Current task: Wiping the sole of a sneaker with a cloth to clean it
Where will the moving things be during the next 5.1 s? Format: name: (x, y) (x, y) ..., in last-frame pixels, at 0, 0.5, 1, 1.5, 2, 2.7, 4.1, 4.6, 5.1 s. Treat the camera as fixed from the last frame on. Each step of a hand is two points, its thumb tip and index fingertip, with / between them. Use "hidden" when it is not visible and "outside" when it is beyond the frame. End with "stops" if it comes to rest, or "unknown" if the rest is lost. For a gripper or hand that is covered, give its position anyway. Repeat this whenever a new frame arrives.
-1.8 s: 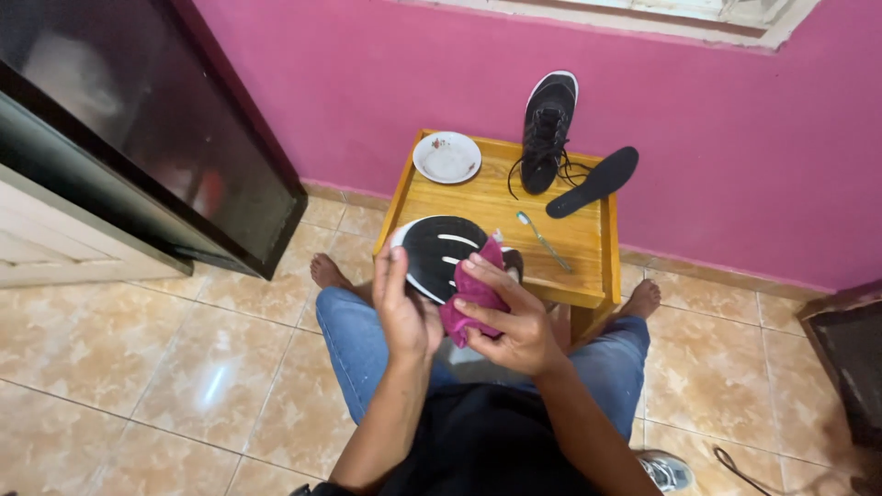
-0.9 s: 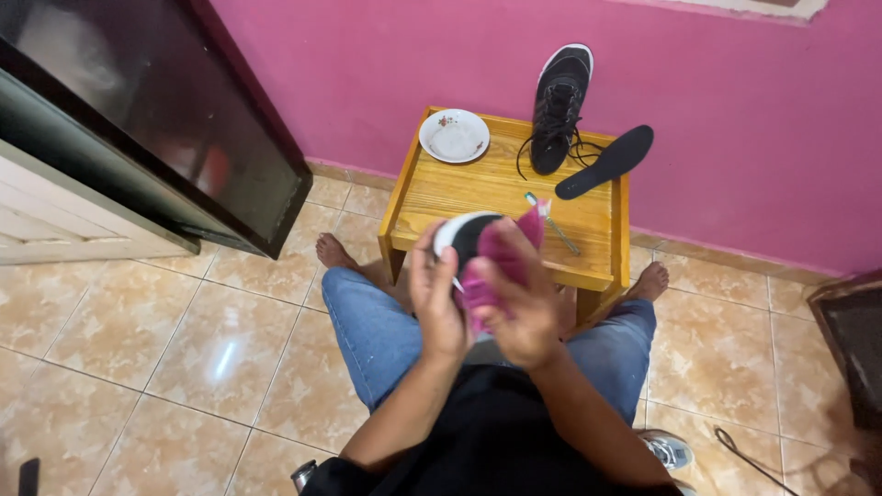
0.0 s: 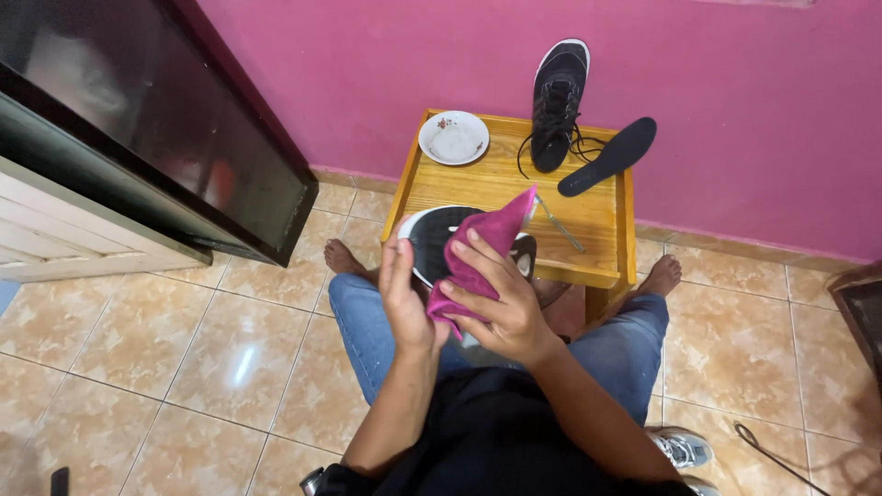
black sneaker with white-striped sole: (448, 241) (449, 235) (487, 262) (520, 271) (525, 260) (531, 285) stops
magenta cloth: (478, 259) (467, 265) (497, 315) (543, 298) (550, 295) (562, 289) (570, 275) (558, 267) (568, 271)
left hand: (402, 242)/(405, 219) (419, 247)/(400, 224) (485, 255)/(479, 227) (542, 365)/(513, 223) (536, 327)/(513, 224) (515, 335)/(541, 240) (528, 327)/(528, 232) (527, 324)/(527, 229) (535, 322)/(533, 225)
right hand: (440, 304)/(438, 283) (432, 279)/(432, 265) (469, 314)/(501, 226) (553, 250)/(561, 228) (577, 264)/(555, 243) (551, 265)/(582, 256) (542, 258)/(579, 237) (526, 262)/(569, 227) (540, 249)/(565, 218)

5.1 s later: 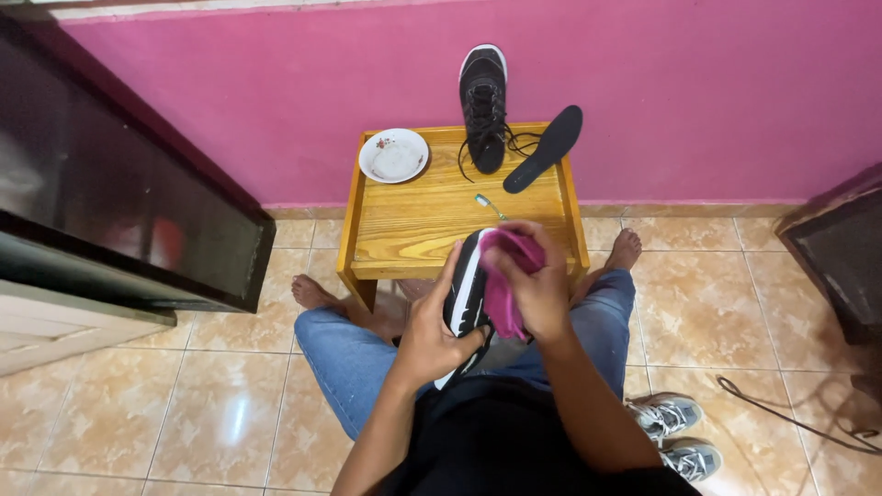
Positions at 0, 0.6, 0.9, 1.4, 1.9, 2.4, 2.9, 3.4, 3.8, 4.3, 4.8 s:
black sneaker with white-striped sole: (467, 296) (461, 290) (460, 291) (469, 285) (466, 292) (462, 277) (460, 288) (431, 301) (421, 295) (380, 291) (359, 292)
magenta cloth: (507, 276) (498, 280) (491, 288) (497, 289) (505, 289) (485, 298) (494, 300) (504, 304) (475, 311) (460, 308) (462, 316)
left hand: (484, 333)/(461, 239) (475, 334)/(451, 244) (475, 335)/(454, 241) (473, 334)/(462, 244) (476, 339)/(460, 248) (472, 329)/(438, 242) (462, 338)/(442, 243) (422, 318)/(368, 237) (399, 288)/(358, 241) (355, 287)/(315, 251) (324, 287)/(295, 264)
right hand: (476, 260)/(495, 224) (465, 274)/(487, 222) (457, 282)/(489, 226) (466, 280)/(490, 231) (475, 281)/(498, 233) (449, 323)/(485, 217) (464, 296)/(500, 232) (481, 263)/(473, 242) (444, 313)/(456, 255) (427, 310)/(438, 261) (435, 305)/(437, 273)

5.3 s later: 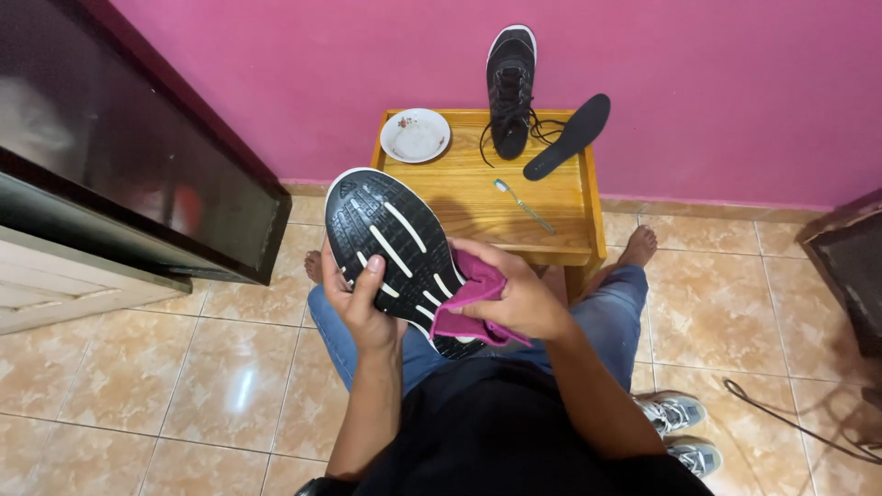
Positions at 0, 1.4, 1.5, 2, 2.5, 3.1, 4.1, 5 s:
black sneaker with white-striped sole: (400, 262) (414, 213) (415, 211) (461, 227) (428, 217) (414, 224) (416, 217) (306, 227)
magenta cloth: (473, 300) (481, 293) (488, 289) (499, 292) (492, 300) (493, 299) (491, 301) (442, 344)
left hand: (377, 257)/(339, 223) (429, 257)/(398, 208) (433, 261)/(408, 212) (461, 302)/(437, 227) (437, 273)/(414, 224) (429, 265)/(405, 229) (437, 267)/(404, 228) (321, 249)/(290, 234)
right hand: (445, 310)/(447, 240) (458, 280)/(459, 230) (463, 269)/(463, 230) (472, 269)/(491, 224) (461, 272)/(477, 204) (469, 282)/(471, 215) (459, 270)/(462, 208) (417, 313)/(423, 242)

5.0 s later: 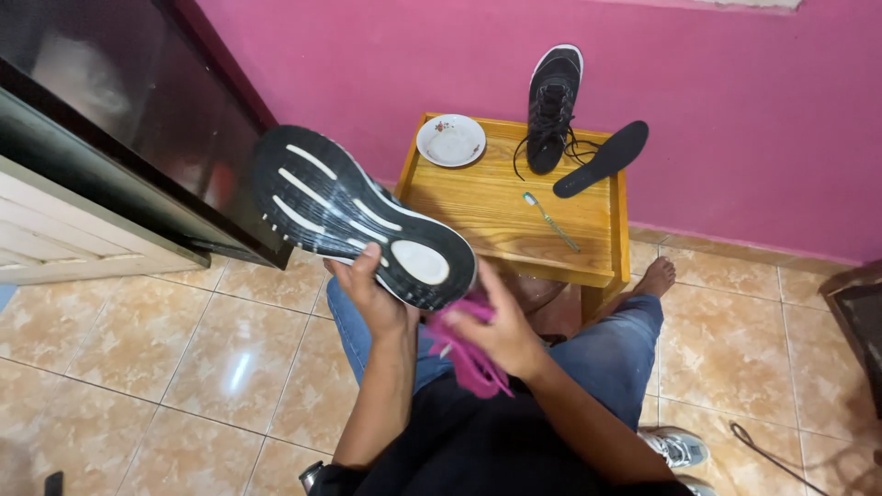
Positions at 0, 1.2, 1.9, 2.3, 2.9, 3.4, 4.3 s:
black sneaker with white-striped sole: (358, 218) (418, 226) (387, 222) (408, 215) (377, 221) (375, 218) (388, 234)
magenta cloth: (469, 347) (526, 299) (553, 264) (508, 288) (485, 298) (488, 299) (491, 315)
left hand: (371, 240)/(341, 222) (432, 244)/(402, 229) (404, 232)/(373, 222) (450, 250)/(404, 228) (450, 267)/(387, 246) (406, 242)/(363, 226) (399, 244)/(366, 229)
right hand: (448, 314)/(461, 247) (575, 273)/(563, 285) (568, 252)/(582, 230) (484, 273)/(513, 222) (458, 325)/(509, 225) (455, 318)/(494, 226) (460, 320)/(509, 240)

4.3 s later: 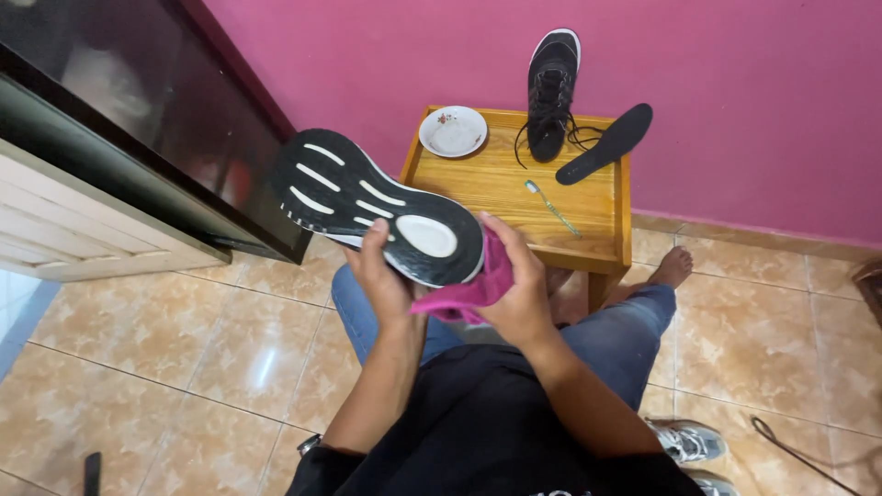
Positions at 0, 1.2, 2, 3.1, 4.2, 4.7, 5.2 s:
black sneaker with white-striped sole: (372, 208) (356, 192) (364, 197) (350, 194) (360, 194) (373, 197) (377, 189)
magenta cloth: (471, 285) (476, 292) (486, 279) (484, 289) (488, 290) (502, 286) (503, 281)
left hand: (381, 216)/(353, 205) (408, 221)/(352, 203) (392, 215)/(358, 205) (386, 218)/(349, 210) (404, 229)/(357, 210) (400, 228)/(366, 209) (421, 230)/(382, 210)
right hand: (442, 291)/(488, 212) (450, 284)/(475, 220) (473, 250)/(479, 222) (471, 270)/(479, 221) (497, 252)/(491, 224) (521, 239)/(502, 226) (504, 243)/(506, 231)

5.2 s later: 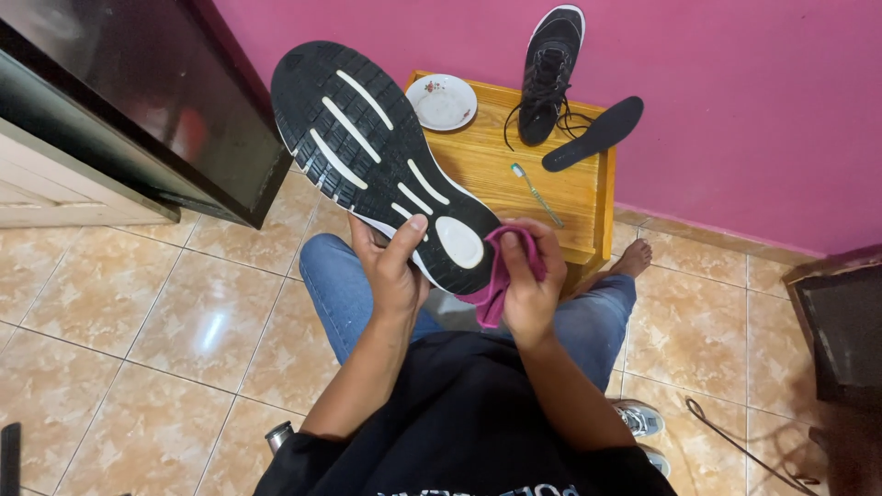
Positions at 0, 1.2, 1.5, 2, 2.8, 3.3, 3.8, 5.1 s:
black sneaker with white-striped sole: (376, 163) (384, 154) (445, 164) (410, 153) (411, 164) (434, 161) (463, 165) (419, 171)
magenta cloth: (503, 273) (504, 260) (512, 263) (507, 258) (499, 278) (488, 289) (494, 289) (495, 266)
left hand: (423, 213)/(380, 186) (444, 226)/(387, 188) (470, 234)/(435, 184) (451, 230)/(407, 186) (459, 240)/(402, 195) (453, 225)/(417, 177) (477, 238)/(436, 162) (438, 212)/(413, 182)
right hand: (508, 233)/(510, 220) (477, 239)/(505, 205) (482, 245)/(520, 223) (476, 239)/(512, 219) (468, 264)/(486, 253) (459, 280)/(474, 279) (467, 271)/(479, 277) (453, 266)/(487, 210)

